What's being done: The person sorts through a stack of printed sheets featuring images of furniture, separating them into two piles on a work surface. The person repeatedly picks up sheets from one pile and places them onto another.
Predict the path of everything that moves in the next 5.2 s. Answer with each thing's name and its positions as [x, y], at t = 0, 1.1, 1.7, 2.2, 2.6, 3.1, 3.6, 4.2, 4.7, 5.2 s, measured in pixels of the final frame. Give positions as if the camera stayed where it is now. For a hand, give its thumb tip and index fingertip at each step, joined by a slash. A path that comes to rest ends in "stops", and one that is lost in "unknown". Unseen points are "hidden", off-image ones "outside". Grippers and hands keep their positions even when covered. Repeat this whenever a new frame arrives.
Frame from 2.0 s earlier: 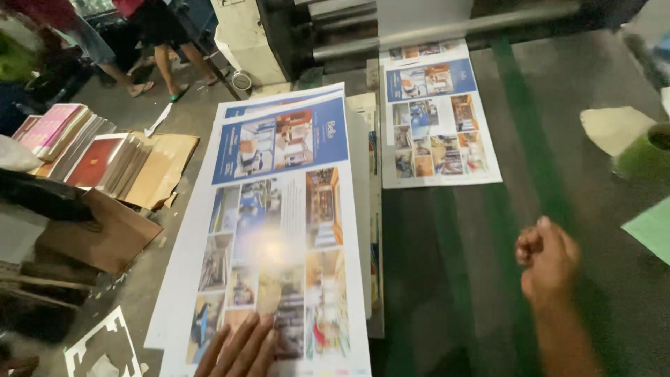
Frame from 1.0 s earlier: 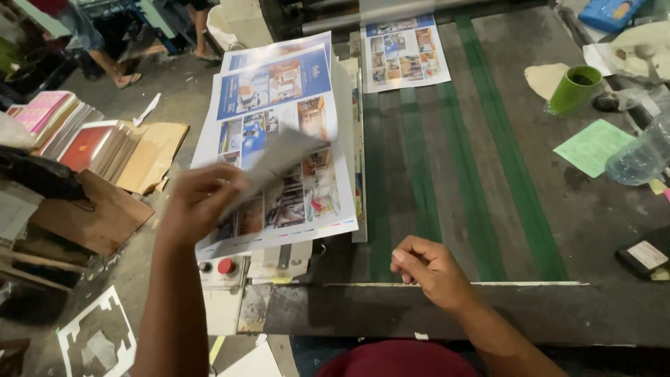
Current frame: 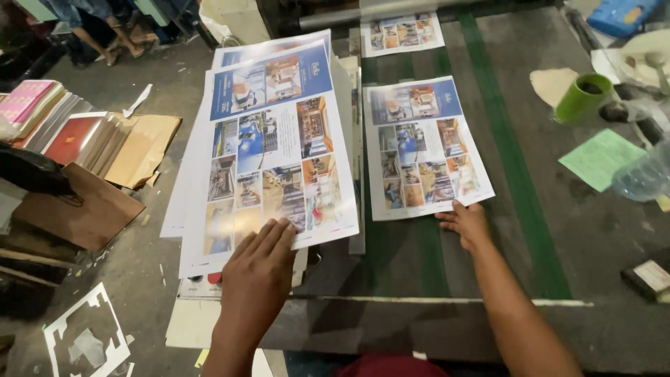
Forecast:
printed furniture sheet: [424, 145] [420, 0] [420, 0] [420, 0] [420, 0] [420, 0] hidden hidden hidden hidden
printed furniture sheet: [270, 147] [373, 68] [448, 166] [421, 115] [395, 35] [395, 35] [395, 35] [395, 35] [395, 35] hidden
printed furniture sheet: hidden [231, 113] [231, 113] [261, 109] [247, 99] [341, 140] [444, 181] [424, 144] [418, 136] [418, 136]
printed furniture sheet: hidden hidden hidden hidden hidden [223, 121] [223, 121] [263, 106] [258, 117] [325, 142]
left hand: [290, 252]/[291, 228] [380, 241]/[384, 207] [313, 236]/[285, 203] [296, 220]/[284, 210] [289, 205]/[283, 191] [404, 282]/[398, 250] [298, 226]/[286, 203] [272, 195]/[271, 183] [250, 175]/[246, 176] [366, 234]/[356, 227]
right hand: [454, 201]/[450, 197] [421, 245]/[410, 231] [490, 264]/[485, 254] [457, 178]/[452, 174] [442, 196]/[438, 187] [471, 245]/[458, 234] [522, 279]/[520, 267] [479, 212]/[475, 209] [469, 261]/[466, 245] [436, 251]/[427, 223]

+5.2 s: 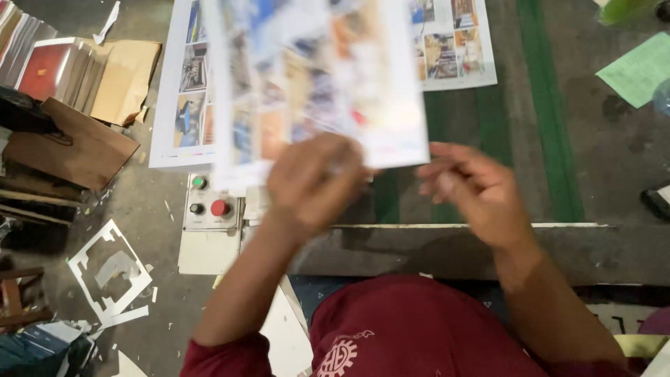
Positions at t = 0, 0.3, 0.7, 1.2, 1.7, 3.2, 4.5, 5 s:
printed furniture sheet: [314, 47] [380, 70] [469, 124] [445, 102] outside stops
printed furniture sheet: [186, 68] [186, 68] [186, 68] [257, 40] [248, 33] [243, 41] [439, 78] outside
printed furniture sheet: hidden hidden hidden hidden hidden hidden [237, 24] [223, 0]
left hand: [368, 161]/[356, 154] [424, 222]/[420, 197] [305, 168]/[269, 134] [290, 163]/[279, 152] [291, 149]/[281, 143] [271, 155]/[270, 151] [292, 158]/[281, 130] [251, 110]/[243, 104]
right hand: [445, 177]/[436, 147] [476, 194]/[466, 178] [526, 225]/[518, 216] [492, 181]/[486, 176] [439, 142]/[422, 157] [414, 145]/[404, 163] [486, 144]/[476, 146] [480, 105]/[474, 102]

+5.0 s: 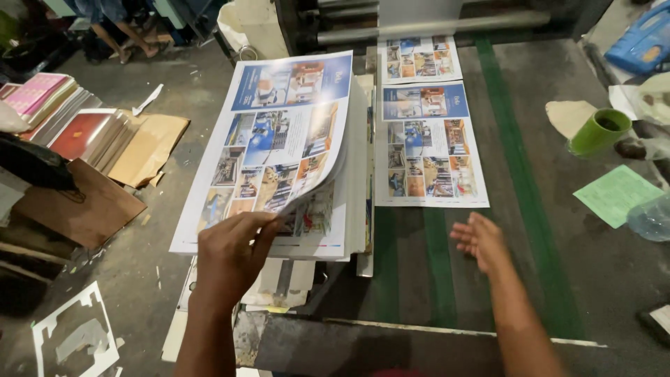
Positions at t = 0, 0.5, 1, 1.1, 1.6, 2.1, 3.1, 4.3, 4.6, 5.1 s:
printed furniture sheet: [272, 141] [279, 138] [377, 177] [410, 180] [447, 221] [433, 176] [499, 90] stops
printed furniture sheet: hidden [276, 193] [276, 193] [276, 193] [276, 193] [322, 178] [517, 159] [521, 217] [483, 203] [454, 150]
printed furniture sheet: hidden hidden hidden hidden hidden hidden [334, 128] [384, 144] [349, 172] [356, 202]
left hand: [279, 223]/[273, 219] [256, 198]/[252, 204] [399, 312]/[397, 288] [356, 290]/[354, 274] [308, 269]/[297, 246] [297, 250]/[296, 238] unknown
right hand: [472, 219]/[467, 215] [436, 268]/[427, 253] [453, 281]/[442, 270] [490, 293]/[483, 281] [503, 310]/[497, 303] [479, 233]/[471, 231] [473, 267]/[459, 247] [524, 286]/[516, 277] [509, 263]/[501, 258] [447, 313]/[433, 296]

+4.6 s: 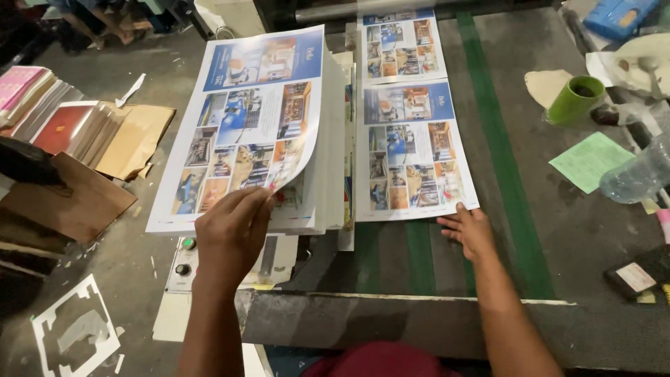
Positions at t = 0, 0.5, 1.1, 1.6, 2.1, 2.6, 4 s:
printed furniture sheet: [412, 149] [317, 76] [317, 76] [317, 76] [317, 76] [317, 76] hidden
printed furniture sheet: [249, 124] [267, 154] [403, 184] [407, 202] [391, 169] [384, 135] [384, 135]
printed furniture sheet: hidden [160, 151] [160, 151] [217, 125] [211, 131] [261, 144] [402, 210]
printed furniture sheet: hidden hidden hidden hidden hidden [166, 139] [208, 127]
left hand: [269, 200]/[265, 195] [360, 261]/[357, 236] [261, 230]/[248, 205] [242, 200]/[243, 190] [229, 196]/[226, 195] [350, 243]/[345, 223] [230, 192]/[228, 192]
right hand: [458, 207]/[453, 205] [391, 256]/[379, 243] [503, 281]/[495, 268] [492, 284]/[486, 272] [464, 235]/[465, 224] [395, 251]/[384, 232] [479, 294]/[471, 288]

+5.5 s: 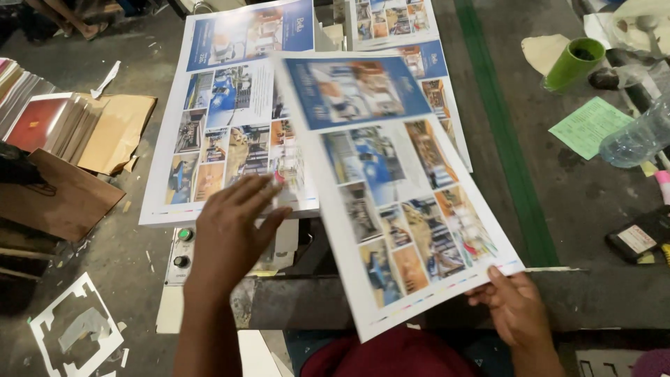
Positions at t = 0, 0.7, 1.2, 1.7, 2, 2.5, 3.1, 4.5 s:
printed furniture sheet: [393, 173] [439, 202] [424, 186] [412, 158] stops
printed furniture sheet: [230, 105] [237, 90] [260, 121] [264, 128] [327, 140] [390, 176] [436, 205] [391, 45]
printed furniture sheet: hidden hidden hidden [203, 120] [203, 120] [203, 120] [239, 106] [261, 100]
left hand: [288, 214]/[279, 193] [239, 161]/[237, 159] [306, 223]/[301, 212] [316, 236]/[313, 226] [402, 270]/[400, 247] [300, 226]/[292, 206] [268, 194]/[263, 174] [286, 193]/[282, 195]
right hand: [496, 271]/[482, 266] [510, 296]/[501, 290] [484, 276]/[476, 271] [468, 265]/[470, 250] [429, 269]/[418, 254] [499, 267]/[488, 254] [517, 295]/[510, 284] [436, 252]/[430, 235]

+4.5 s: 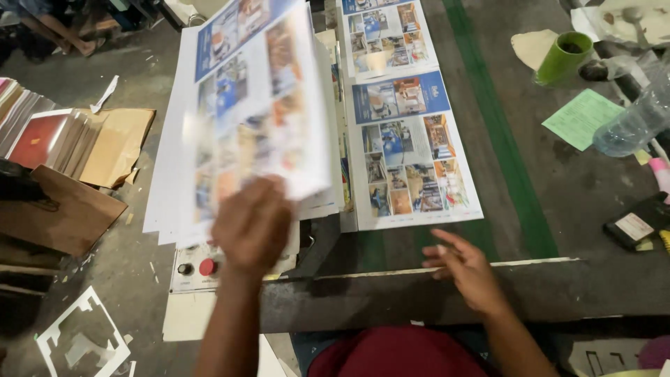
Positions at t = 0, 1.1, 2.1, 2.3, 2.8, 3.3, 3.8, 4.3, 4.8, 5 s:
printed furniture sheet: [256, 105] [440, 190] [413, 174] [388, 75] stops
printed furniture sheet: hidden [260, 121] [256, 122] [254, 133] [347, 146] [432, 173] [444, 202] [437, 205] [422, 172] [419, 160]
printed furniture sheet: hidden hidden hidden hidden [206, 126] [206, 126] [245, 112] [246, 109] [246, 115] [241, 112]
left hand: [287, 195]/[283, 197] [298, 227]/[273, 202] [277, 212]/[273, 203] [279, 220]/[274, 211] [419, 272]/[409, 251] [303, 222]/[279, 186] [275, 198]/[272, 177] [281, 192]/[272, 190] [287, 215]/[277, 198] [266, 191]/[264, 187]
right hand: [441, 249]/[435, 233] [526, 283]/[519, 273] [477, 251]/[472, 244] [482, 250]/[485, 239] [435, 254]/[428, 231] [500, 268]/[489, 262] [506, 289]/[496, 283] [494, 295]/[484, 290] [470, 248]/[463, 243] [475, 238]/[469, 229]

